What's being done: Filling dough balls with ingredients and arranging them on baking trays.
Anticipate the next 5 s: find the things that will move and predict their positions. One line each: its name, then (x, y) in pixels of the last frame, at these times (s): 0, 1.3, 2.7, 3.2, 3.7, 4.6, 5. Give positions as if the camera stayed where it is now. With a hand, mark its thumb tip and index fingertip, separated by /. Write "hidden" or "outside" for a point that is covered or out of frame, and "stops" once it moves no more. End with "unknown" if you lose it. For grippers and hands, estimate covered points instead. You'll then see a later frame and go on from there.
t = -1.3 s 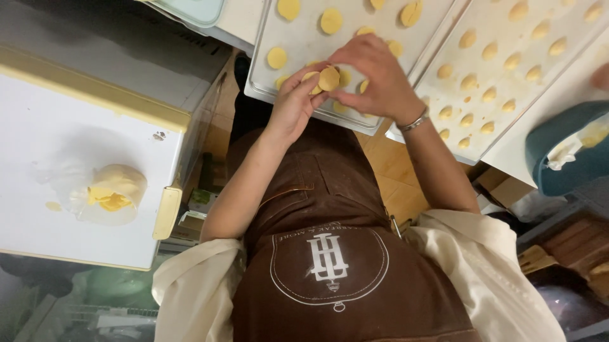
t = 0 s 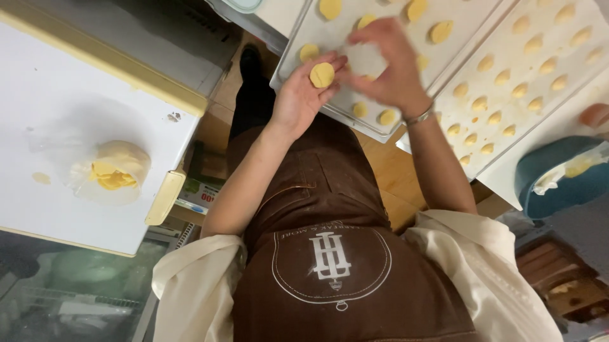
left hand: (307, 62)/(334, 53) (303, 52)/(334, 46) (237, 127)/(262, 110) (140, 167)/(128, 167) (136, 178)/(126, 170) (139, 184)/(116, 173) (134, 188)/(114, 181)
right hand: (354, 69)/(357, 38) (345, 57)/(355, 23) outside (236, 84)/(225, 76) (148, 175)/(149, 170) (159, 162)/(155, 153) (148, 164)/(140, 157)

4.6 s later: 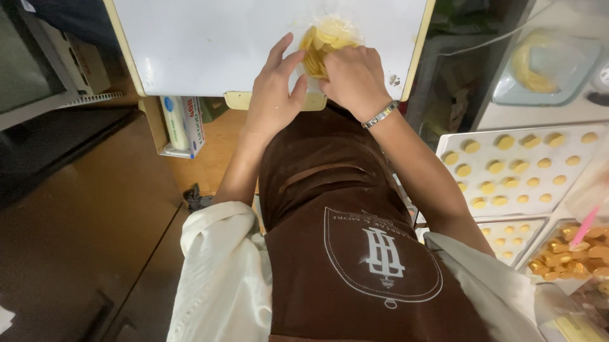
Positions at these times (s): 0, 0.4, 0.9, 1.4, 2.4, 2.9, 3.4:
yellow dough disc: hidden hidden (302, 97) (282, 96) (284, 103) stops
left hand: (302, 80)/(302, 52) (301, 79)/(299, 56) (290, 72)/(315, 67) (273, 75)/(287, 75) (273, 80)/(290, 81) stops
right hand: (327, 83)/(338, 75) (324, 75)/(331, 65) (304, 110)/(312, 97) (327, 41)/(335, 29) (314, 67)/(322, 49) (317, 71)/(327, 44) (320, 75)/(326, 58)

